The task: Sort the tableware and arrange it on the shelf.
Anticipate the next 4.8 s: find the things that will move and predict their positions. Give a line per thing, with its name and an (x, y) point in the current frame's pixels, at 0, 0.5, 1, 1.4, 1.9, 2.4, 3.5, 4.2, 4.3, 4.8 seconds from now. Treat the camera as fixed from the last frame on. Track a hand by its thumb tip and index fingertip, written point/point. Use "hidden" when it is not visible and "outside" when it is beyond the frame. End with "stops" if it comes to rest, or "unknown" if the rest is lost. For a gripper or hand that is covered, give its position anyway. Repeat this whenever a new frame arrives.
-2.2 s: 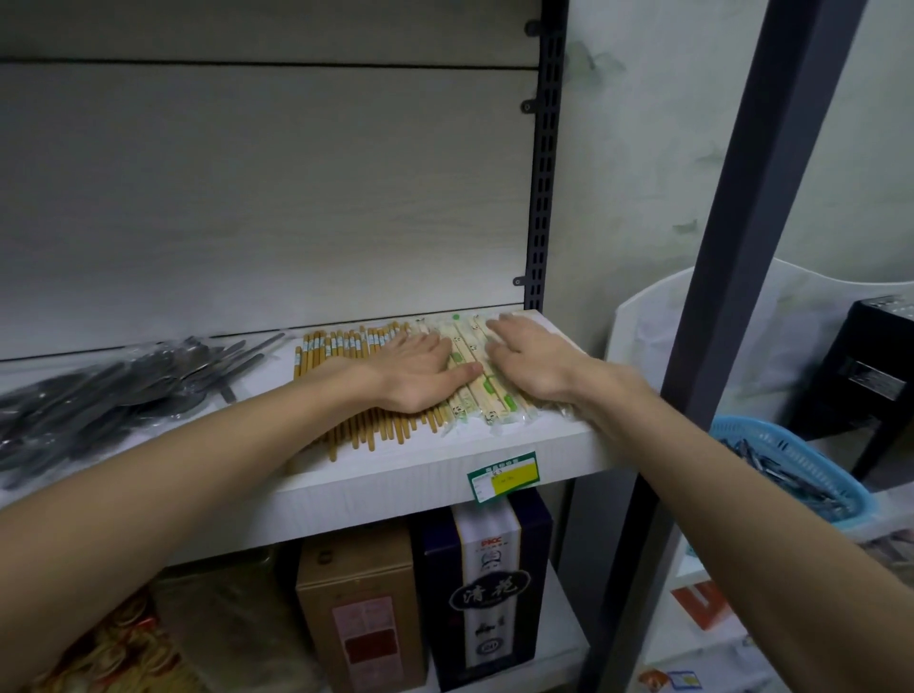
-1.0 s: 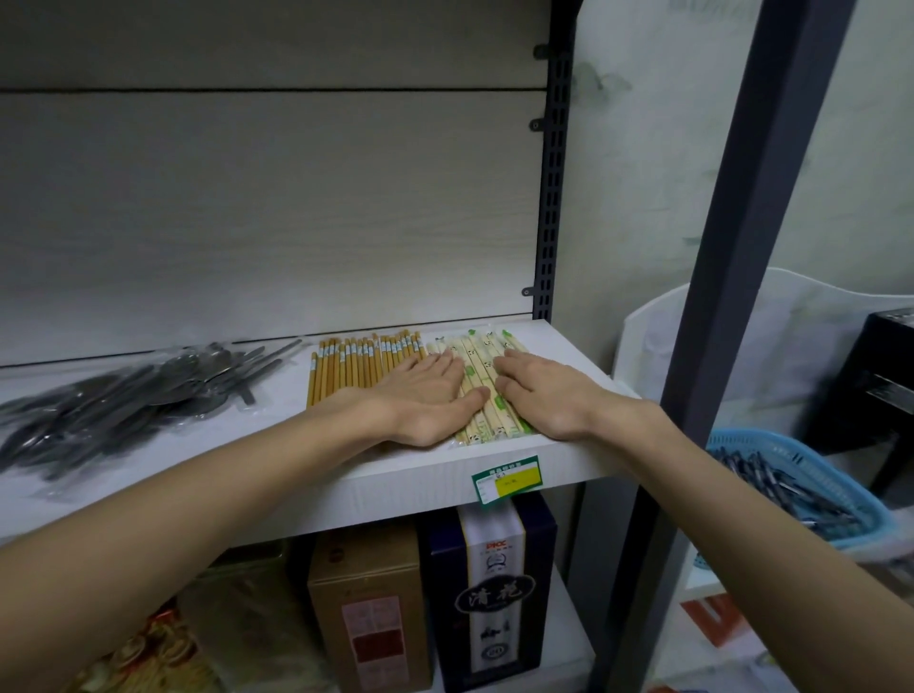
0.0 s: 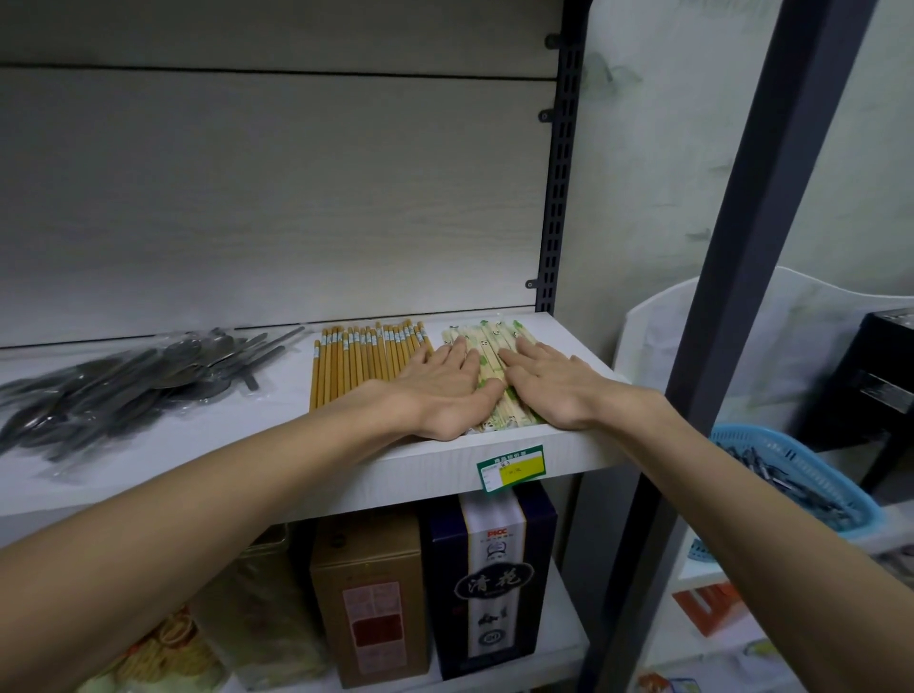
bunch of green-and-white wrapped chopsticks: (496, 372) (514, 367) stops
bunch of brown wooden chopsticks: (363, 366) (363, 366) (347, 391) (354, 394) (367, 395) (370, 391) (402, 369) (430, 382) stops
bunch of wrapped gray plastic spoons: (169, 380) (169, 380) (169, 380) (169, 380) (169, 380) (169, 380) (169, 380) (163, 381) (156, 381) (122, 380)
left hand: (498, 377)/(477, 344) (422, 339)/(407, 309) (380, 369)/(363, 344) (375, 369)/(365, 351) (379, 376)/(369, 346) (389, 388)/(387, 356) (220, 374)/(228, 358) (28, 398)/(73, 372) (33, 381)/(52, 350) (125, 397)/(150, 376)
right hand: (509, 362)/(501, 342) (461, 328)/(458, 303) (388, 357)/(401, 334) (399, 351)/(413, 344) (399, 365)/(421, 340) (391, 368)/(390, 345) (292, 367)/(306, 337) (143, 371)/(167, 379) (134, 378)/(151, 385) (256, 372)/(268, 369)

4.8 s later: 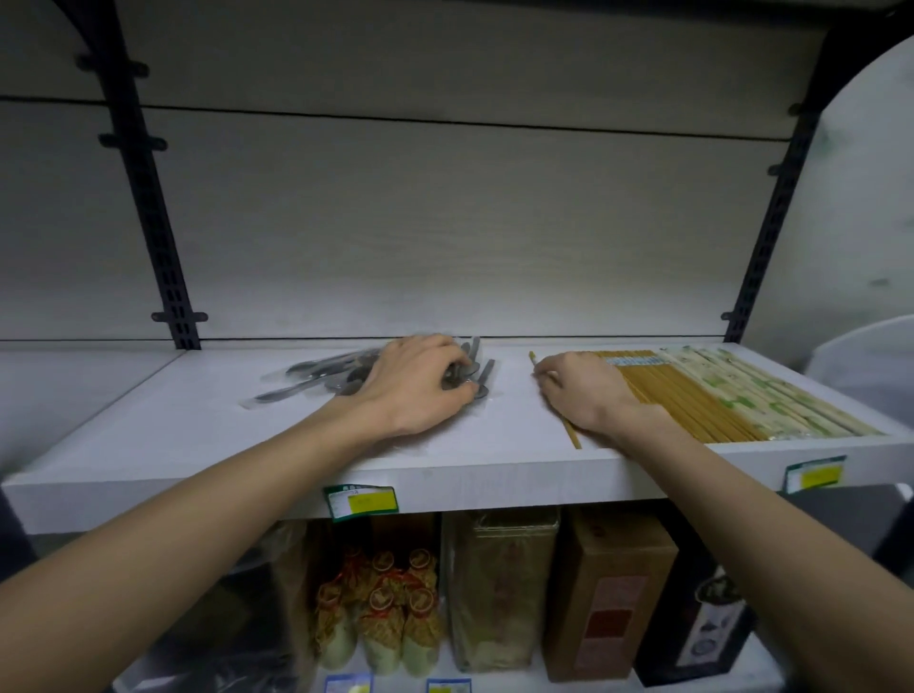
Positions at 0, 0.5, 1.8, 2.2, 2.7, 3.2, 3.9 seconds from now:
small steel spoon: hidden hidden hidden hidden (435, 375) (524, 417) hidden
wrapped gray plastic spoon: hidden hidden (439, 355) (444, 363) (450, 373) (456, 383) (456, 383)
bunch of wrapped gray plastic spoons: (428, 372) (292, 391) stops
left hand: (476, 384)/(465, 370) (543, 397)/(531, 390) (364, 374)/(368, 366) (387, 398)/(354, 398) (408, 344)/(394, 371) (415, 367)/(407, 368) (356, 390)/(358, 362)
right hand: (543, 374)/(536, 373) (595, 381)/(582, 375) (435, 370)/(445, 368) (412, 361)/(429, 378) (424, 336)/(436, 357) (503, 381)/(535, 396) (391, 385)/(410, 385)

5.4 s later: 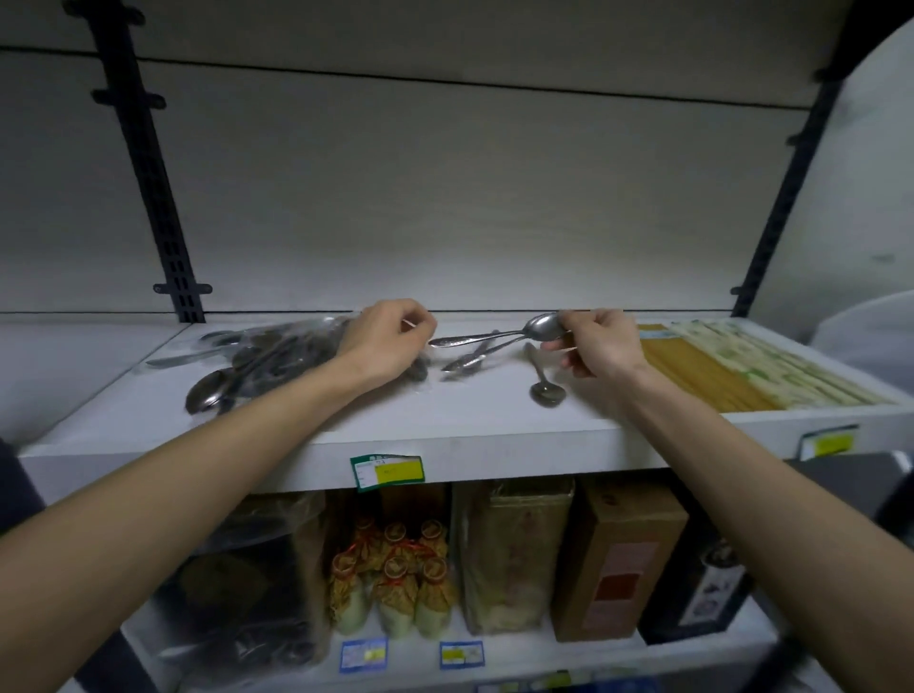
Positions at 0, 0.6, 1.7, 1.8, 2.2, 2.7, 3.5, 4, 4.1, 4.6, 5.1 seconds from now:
large steel spoon: (526, 332) (549, 377) hidden hidden hidden hidden (529, 380) stops
shiny steel teaspoon: hidden hidden hidden hidden hidden hidden hidden (311, 312) (317, 304) (339, 315) (275, 284)
wrapped gray plastic spoon: (471, 357) (471, 357) (471, 357) (471, 357) (405, 351) (392, 368) hidden hidden hidden (387, 372) (387, 372)
bunch of wrapped gray plastic spoons: (300, 357) (300, 357) (300, 357) (300, 357) (300, 357) (300, 357) (275, 357) (326, 340) (341, 335) (377, 318) (358, 255)
left hand: (429, 322)/(434, 331) (512, 367)/(512, 362) (379, 347)/(356, 340) (364, 346)/(345, 339) (339, 340)/(317, 314) (326, 361)/(282, 349) (261, 341)/(262, 345) (228, 340)/(237, 340) (240, 346)/(246, 345) (280, 333)/(285, 334) (238, 278)/(247, 277)
right hand: (564, 319)/(547, 333) (583, 368)/(613, 373) (442, 346)/(456, 334) (432, 345)/(438, 343) (426, 349)/(405, 364) (353, 352)/(381, 367) (261, 354)/(322, 349) (327, 331)/(340, 337) (333, 327)/(347, 335) (374, 319)/(368, 326) (373, 282)/(362, 277)

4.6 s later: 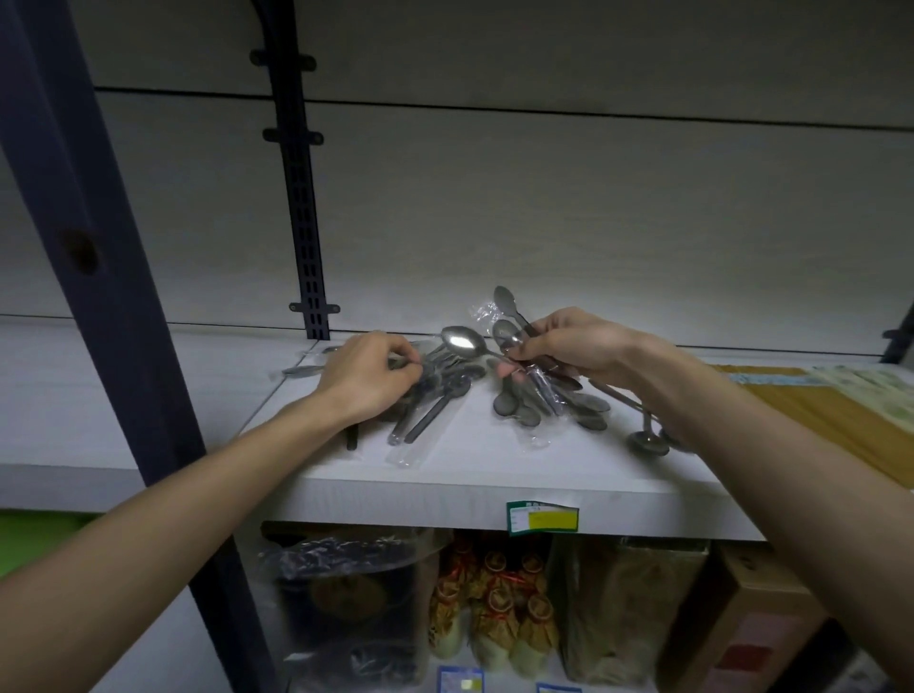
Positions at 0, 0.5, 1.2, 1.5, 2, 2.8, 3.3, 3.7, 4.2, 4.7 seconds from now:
shiny steel teaspoon: (480, 349) (415, 313) (515, 320) (614, 370) (626, 415) stops
bunch of wrapped gray plastic spoons: (528, 357) (511, 293) (511, 419) stops
left hand: (420, 362)/(422, 363) (382, 306)/(389, 305) (494, 333)/(501, 330) (593, 366)/(603, 369) (520, 342)/(516, 342) (384, 363)/(371, 366) (372, 359)/(356, 351) (411, 377)/(392, 381) (421, 391)/(393, 389) (409, 310)/(412, 308)
right hand: (515, 355)/(505, 361) (516, 317)/(503, 311) (605, 346)/(584, 329) (646, 377)/(644, 387) (599, 351)/(592, 358) (451, 394)/(426, 363) (450, 385)/(410, 368) (455, 356)/(438, 356) (507, 358)/(520, 330) (467, 377)/(457, 371)

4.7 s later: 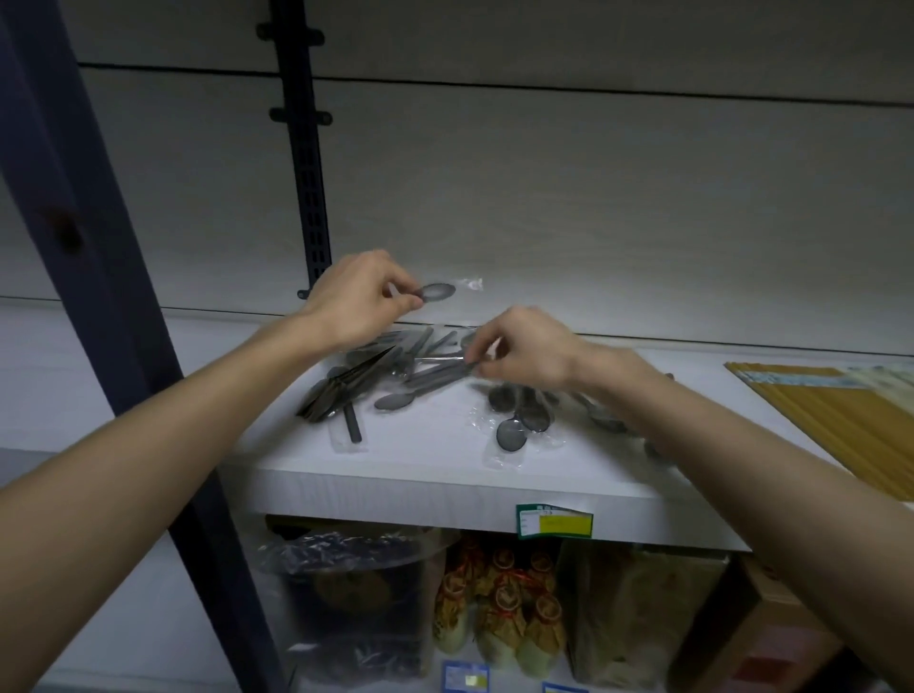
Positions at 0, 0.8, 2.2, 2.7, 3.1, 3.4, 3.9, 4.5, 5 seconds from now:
long steel spoon: hidden hidden hidden hidden hidden hidden (694, 299) (782, 417) (782, 417)
wrapped gray plastic spoon: (426, 294) (389, 336) (510, 367) (506, 358) (506, 358) hidden hidden hidden hidden
left hand: (420, 299)/(423, 298) (393, 307)/(399, 328) (505, 368)/(498, 390) (471, 381)/(471, 384) (462, 383)/(465, 389) (463, 384)/(448, 396) (548, 341)/(531, 363) (522, 344)/(505, 359) (522, 376)/(508, 382)
right hand: (479, 371)/(468, 364) (459, 373)/(437, 365) (612, 389)/(565, 380) (486, 383)/(540, 383) (477, 393)/(518, 384) (501, 359)/(523, 370) (716, 257)/(705, 281) (634, 347)/(658, 371) (571, 386)/(601, 403)

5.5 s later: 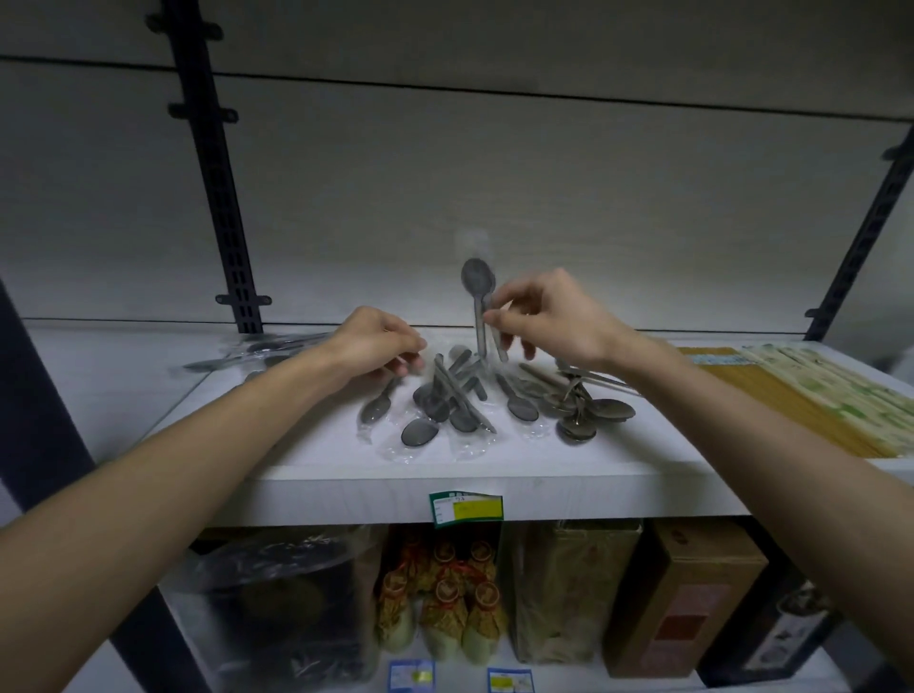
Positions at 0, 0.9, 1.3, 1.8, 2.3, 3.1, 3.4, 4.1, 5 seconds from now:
bunch of wrapped gray plastic spoons: (446, 402) (433, 402) (409, 402) (407, 402) (410, 404) (403, 402) (417, 398) (415, 398) (449, 401)
wrapped gray plastic spoon: (478, 297) (482, 393) (464, 407) (464, 407) (464, 407) hidden hidden hidden hidden
wrapped gray plastic spoon: hidden hidden hidden (425, 348) (431, 354) (484, 393) (506, 398) (506, 398) hidden
wrapped gray plastic spoon: hidden hidden hidden hidden hidden hidden (460, 352) (448, 321) hidden
left hand: (419, 345)/(419, 350) (429, 387)/(402, 355) (410, 362)/(388, 340) (422, 385)/(393, 358) (420, 383)/(395, 351) (422, 388)/(398, 373) (432, 383)/(410, 372) (430, 385)/(408, 375) (426, 382)/(424, 349)
right hand: (487, 313)/(487, 321) (484, 385)/(489, 377) (439, 335)/(462, 352) (446, 325)/(456, 330) (461, 327)/(459, 330) (450, 333)/(459, 333) (460, 299)/(476, 295) (447, 325)/(448, 323) (496, 355)/(486, 351)

